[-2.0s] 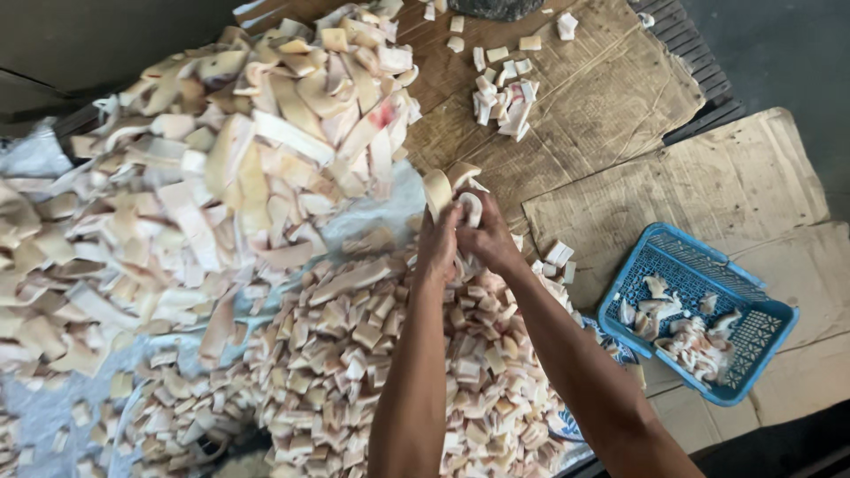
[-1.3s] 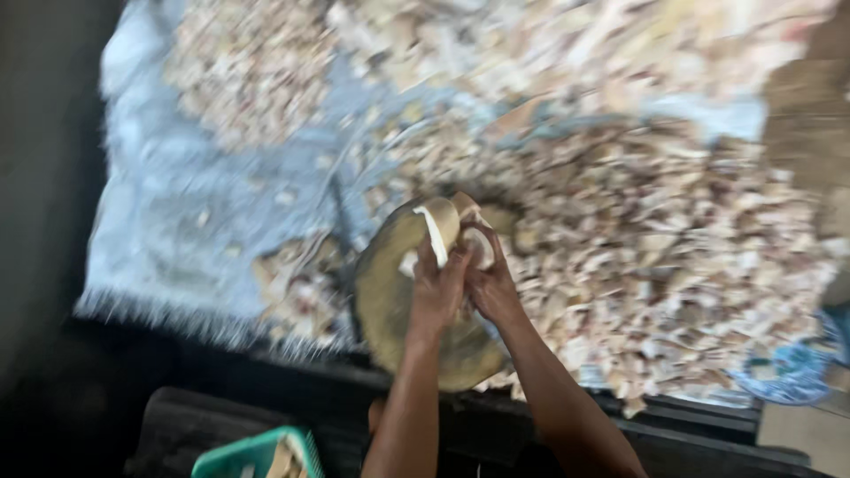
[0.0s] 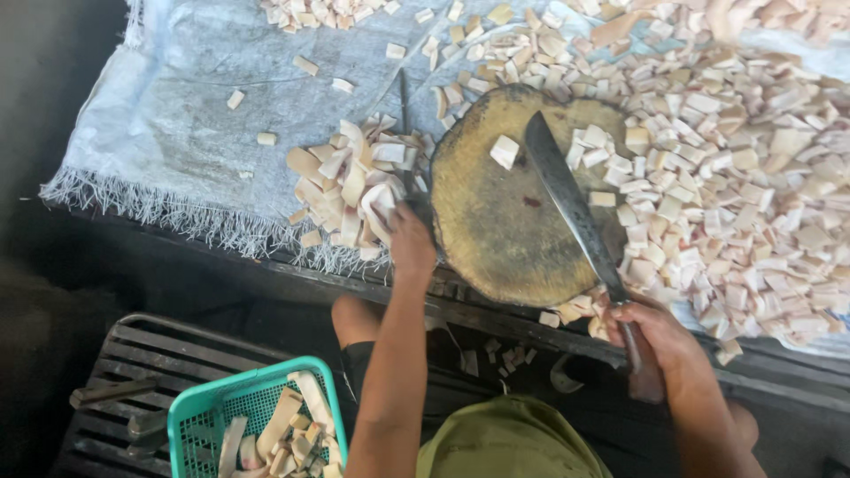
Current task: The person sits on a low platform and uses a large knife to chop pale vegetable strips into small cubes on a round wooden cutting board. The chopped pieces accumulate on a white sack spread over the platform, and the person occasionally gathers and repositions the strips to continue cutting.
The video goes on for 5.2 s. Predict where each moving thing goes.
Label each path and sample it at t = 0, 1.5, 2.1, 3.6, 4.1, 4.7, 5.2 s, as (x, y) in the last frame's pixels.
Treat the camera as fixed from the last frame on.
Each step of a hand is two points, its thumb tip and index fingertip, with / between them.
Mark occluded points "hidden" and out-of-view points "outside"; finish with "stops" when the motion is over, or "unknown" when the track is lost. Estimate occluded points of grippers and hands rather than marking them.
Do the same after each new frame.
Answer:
large knife with wooden handle: (592, 246) outside (600, 350) (722, 326) (714, 333) (573, 318) outside
honing steel with red and black handle: (405, 119) (727, 381) (648, 358) (677, 353) (582, 367) (676, 270) (688, 398)
left hand: (421, 225)/(410, 214) (571, 450)/(562, 431) (521, 446)/(519, 424) (609, 413)/(593, 405) (490, 440)/(485, 427) (566, 363)/(556, 358) (544, 466)/(538, 446)
right hand: (614, 312)/(607, 305) (766, 421)/(767, 416) (686, 407)/(717, 384) (617, 416)/(623, 424) (768, 402)/(795, 395) (593, 430)/(597, 430) outside

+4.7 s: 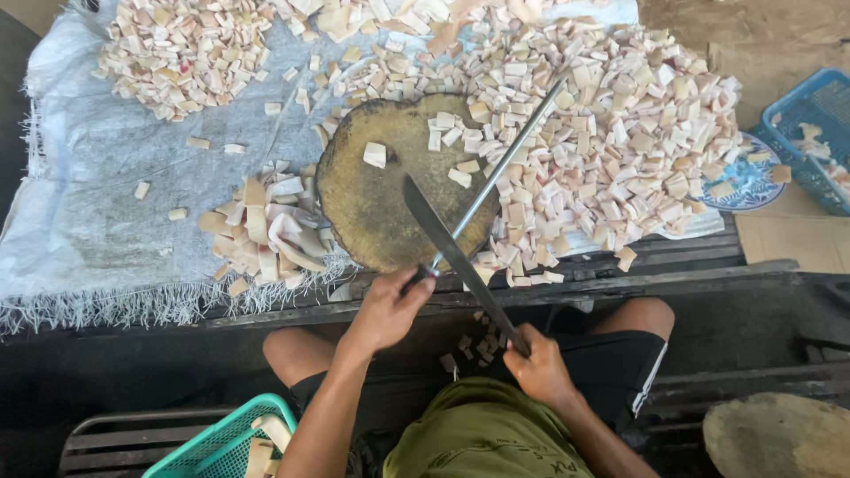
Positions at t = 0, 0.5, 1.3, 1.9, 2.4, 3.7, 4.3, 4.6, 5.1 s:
large knife with wooden handle: (462, 266) (677, 146) (429, 223) (428, 230) (437, 237) (483, 210) (493, 196) (454, 225) (449, 226)
honing steel with red and black handle: (489, 186) (524, 272) (323, 146) (296, 145) stops
flat pale strip: hidden hidden hidden hidden (245, 187) (433, 236) stops
left hand: (434, 284)/(433, 287) (436, 369)/(433, 359) (345, 192)/(349, 206) (268, 192)/(254, 192) (246, 191)/(237, 189) (398, 269)/(408, 251) (395, 273)/(410, 253) (399, 275)/(414, 254) (407, 270)/(419, 252)
right hand: (509, 352)/(512, 351) (710, 232)/(723, 227) (452, 277)/(445, 285) (443, 277)/(445, 283) (458, 272)/(456, 279) (521, 288)/(520, 249) (526, 289)/(533, 251) (503, 310)/(495, 269) (499, 307)/(490, 269)

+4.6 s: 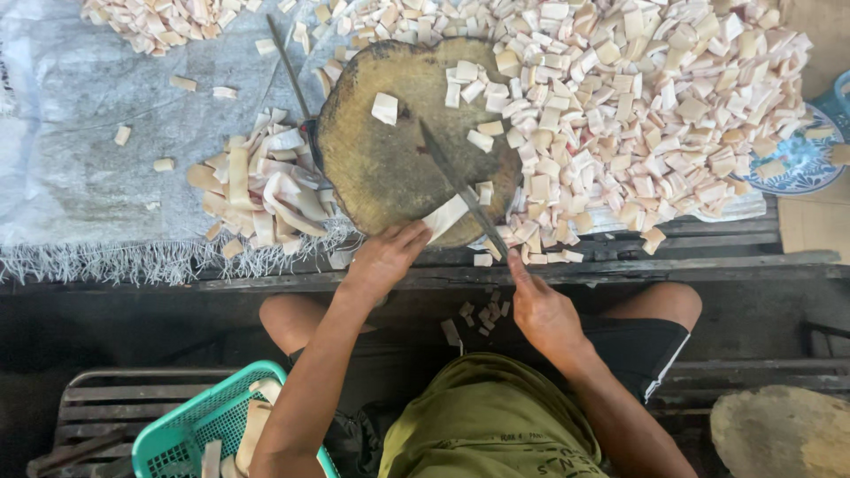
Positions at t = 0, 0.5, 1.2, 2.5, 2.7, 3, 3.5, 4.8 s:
large knife with wooden handle: (471, 202) (467, 203) (489, 180) (444, 241) (488, 186) (524, 181) (537, 174) (494, 189)
tapered white strip: hidden hidden hidden (280, 207) (273, 206) (272, 191) (438, 193) (436, 226)
left hand: (407, 254)/(424, 232) (416, 250)/(431, 230) (419, 246)/(434, 225) (309, 227)/(275, 226) (304, 223)/(271, 226) (275, 213)/(268, 206) (391, 209)/(410, 211) (411, 244)/(406, 235)
right hand: (519, 299)/(515, 255) (515, 297)/(509, 256) (532, 283)/(535, 243) (496, 306)/(492, 276) (522, 269)/(523, 235) (541, 263)/(546, 232) (548, 285)/(566, 242) (535, 293)/(540, 251)

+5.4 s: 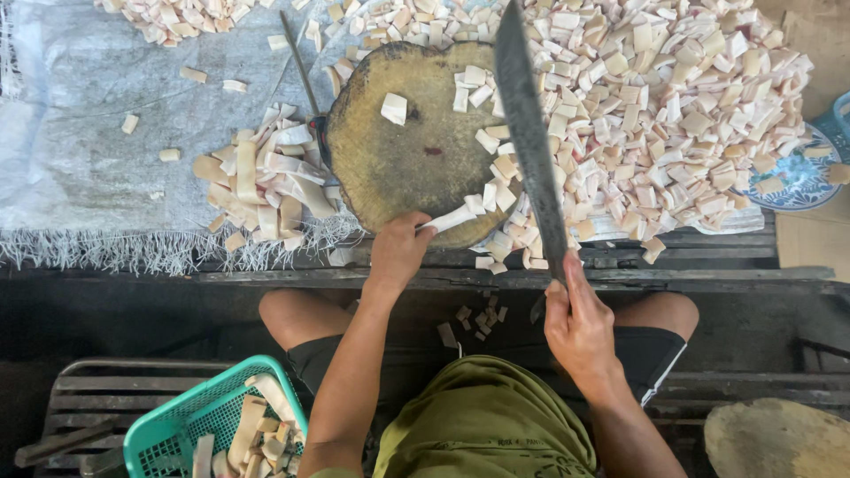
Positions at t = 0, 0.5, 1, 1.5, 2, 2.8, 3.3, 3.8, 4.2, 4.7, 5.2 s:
large knife with wooden handle: (537, 159) (525, 165) (490, 200) (514, 153) (487, 150) (487, 150) (487, 150) (487, 150) (487, 150) (487, 150) (481, 166)
bunch of long pale strips: hidden hidden hidden hidden (241, 150) (220, 154) (221, 139) (244, 126) (253, 113) (361, 133) (355, 144)
left hand: (433, 229)/(427, 221) (440, 230)/(429, 217) (398, 225)/(384, 212) (366, 201)/(347, 189) (234, 172)/(191, 155) (193, 152)/(186, 160) (206, 149)/(175, 140) (230, 114)/(216, 119) (224, 109)/(201, 94) (345, 122)/(340, 107) (314, 144)/(338, 144)
right hand: (559, 293)/(576, 266) (548, 298)/(564, 267) (531, 314)/(538, 276) (520, 212)/(522, 176) (380, 182)/(375, 166) (244, 154)/(235, 111) (243, 140)/(245, 127) (240, 126)/(235, 117) (263, 116)/(262, 110) (396, 147)/(403, 145) (494, 239)/(503, 228)

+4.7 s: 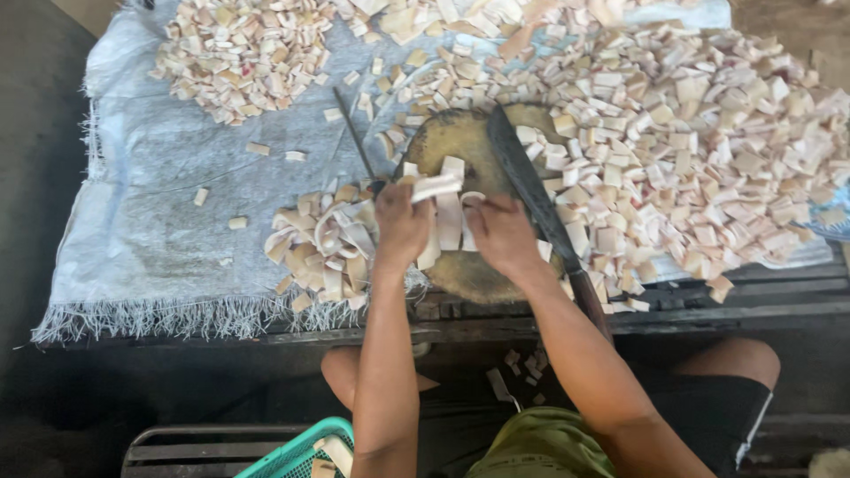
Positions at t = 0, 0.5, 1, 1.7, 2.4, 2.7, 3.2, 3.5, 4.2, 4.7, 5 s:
large knife with wooden handle: (545, 215) (538, 222) (569, 233) (606, 208) (659, 186) (603, 211) (614, 205) (566, 242) (604, 211) (582, 252) (570, 261)
narrow pale pink strip: hidden (433, 253) (491, 233) (569, 250) (563, 256) (559, 259) (558, 258) (554, 259) (557, 261) (557, 261) hidden
wide tan and pink strip: hidden (459, 211) (459, 211) (459, 211) (459, 211) (459, 211) (459, 211) (459, 211) (459, 211) (460, 207) (438, 210)
left hand: (426, 199)/(420, 186) (417, 230)/(434, 226) (517, 251)/(498, 233) (550, 272)/(556, 241) (521, 282)/(523, 258) (515, 280)/(524, 267) (516, 273)/(530, 266) (516, 271)/(531, 264) (507, 261)/(511, 239) (465, 233)/(452, 217) (440, 216)/(436, 195)
right hand: (473, 218)/(476, 215) (571, 300)/(576, 287) (619, 330)/(633, 302) (635, 311)/(639, 296) (680, 313)/(709, 283) (659, 321)/(673, 287) (665, 326)/(678, 290) (633, 334)/(633, 297) (659, 345)/(678, 317) (636, 370)/(636, 346) (634, 357)/(640, 321)

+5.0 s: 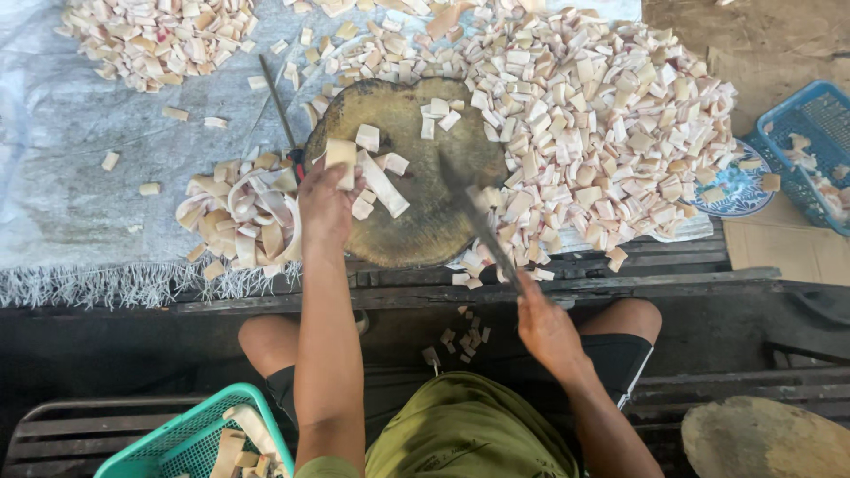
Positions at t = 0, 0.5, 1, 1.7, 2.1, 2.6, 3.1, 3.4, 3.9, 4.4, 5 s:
large knife with wooden handle: (481, 226) (525, 201) (495, 209) (545, 159) (517, 163) (524, 160) (526, 158) (468, 233) (488, 252) (517, 214) (537, 191)
wide tan and pink strip: (340, 162) (462, 214) (452, 225) (454, 221) (451, 222) (452, 219) (449, 219) (448, 231) hidden hidden hidden
flat white strip: (382, 185) (382, 185) (382, 185) (382, 185) (382, 185) (382, 185) (382, 185) (382, 185) (384, 178) (356, 157) (463, 224)
left hand: (342, 167)/(340, 149) (418, 247)/(442, 225) (414, 246)/(423, 229) (412, 245)/(427, 229) (417, 241)/(429, 228) (424, 236)/(435, 225) (429, 232)/(432, 211) (418, 215)/(398, 188) (401, 206)/(388, 180) (349, 162)/(350, 151) (425, 253)/(430, 241)
right hand: (520, 303)/(525, 269) (548, 284)/(560, 248) (526, 284)/(531, 245) (550, 274)/(571, 240) (539, 276)/(554, 239) (545, 281)/(559, 244) (544, 288)/(561, 255) (509, 311)/(512, 269) (534, 325)/(534, 285) (546, 287)/(551, 253) (560, 278)/(573, 240)

